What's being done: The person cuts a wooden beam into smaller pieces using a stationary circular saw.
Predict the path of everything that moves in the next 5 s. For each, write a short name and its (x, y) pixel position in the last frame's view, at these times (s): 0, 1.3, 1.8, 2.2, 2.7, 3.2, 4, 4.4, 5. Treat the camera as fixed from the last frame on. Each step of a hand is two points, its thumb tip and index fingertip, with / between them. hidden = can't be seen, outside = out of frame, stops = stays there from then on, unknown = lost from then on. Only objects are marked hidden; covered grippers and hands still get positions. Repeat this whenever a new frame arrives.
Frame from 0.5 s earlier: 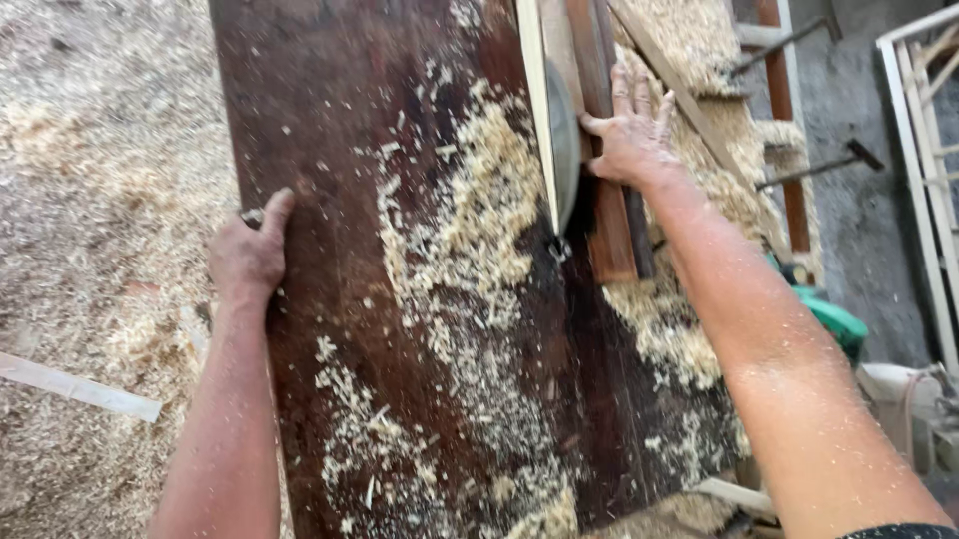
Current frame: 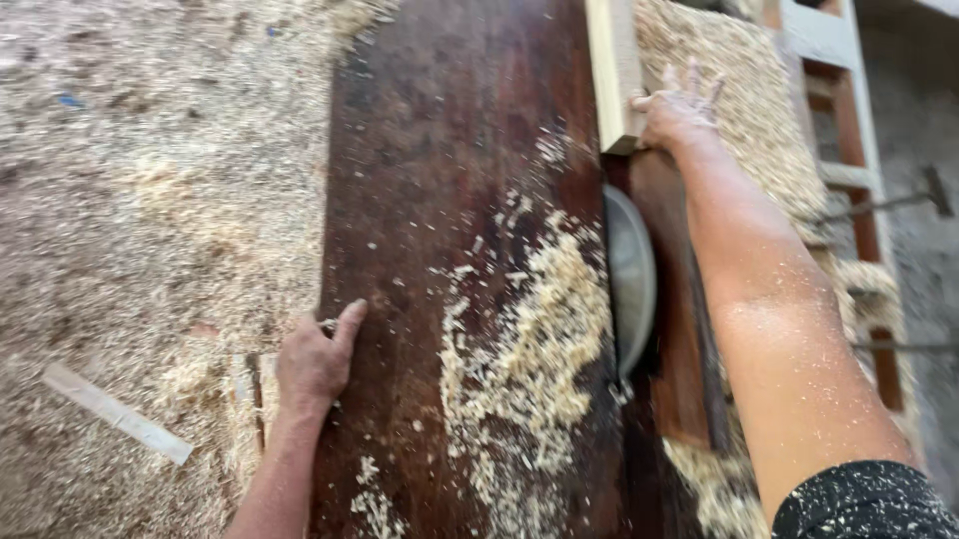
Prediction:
light wooden beam: (614, 67) outside outside outside (612, 532) (613, 526) (619, 484) (632, 451) (634, 408)
left hand: (355, 309)/(322, 323) outside outside outside/(582, 511) outside/(587, 477) outside/(593, 473) (618, 495)/(594, 427) outside/(614, 473) (631, 529)/(609, 459)
right hand: (634, 149)/(630, 102) outside outside outside outside outside outside outside outside/(653, 514)

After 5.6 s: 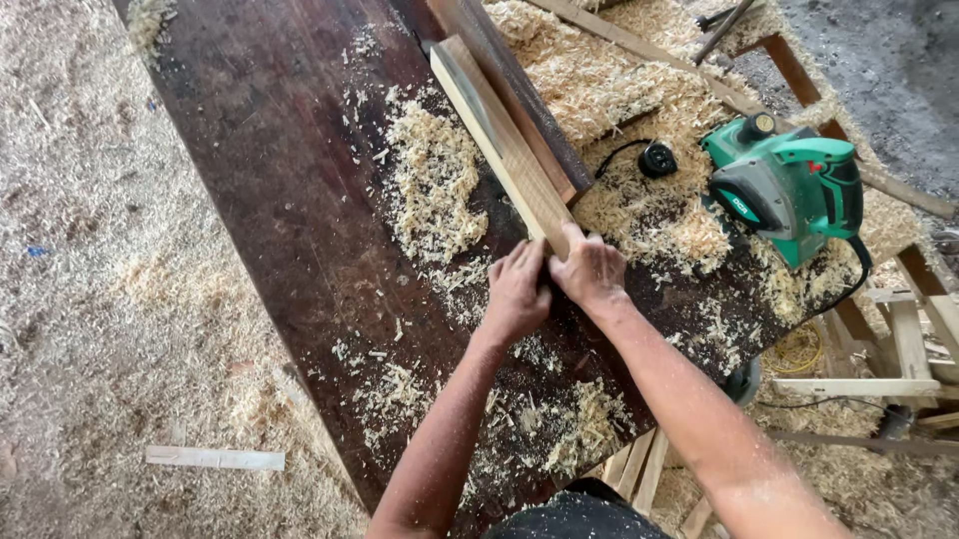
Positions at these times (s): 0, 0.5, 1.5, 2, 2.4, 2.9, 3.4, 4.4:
light wooden beam: (506, 147) (497, 131) (485, 102) (470, 65) outside outside (366, 9) (496, 390)
thin wooden strip: hidden hidden hidden hidden (444, 87) (444, 87) (406, 242) (348, 369)
left hand: (543, 285)/(536, 233) (557, 258)/(524, 215) (400, 224)/(321, 212) (298, 241)/(235, 257) (304, 248)/(255, 264) (303, 258)/(256, 275) (318, 234)/(255, 250) (375, 365)/(339, 351)
right hand: (552, 247)/(567, 217) (582, 255)/(575, 212) (546, 206)/(539, 149) (522, 162)/(533, 117) (493, 46)/(474, 17) (385, 14)/outside (332, 137)/(358, 112) (540, 458)/(558, 433)

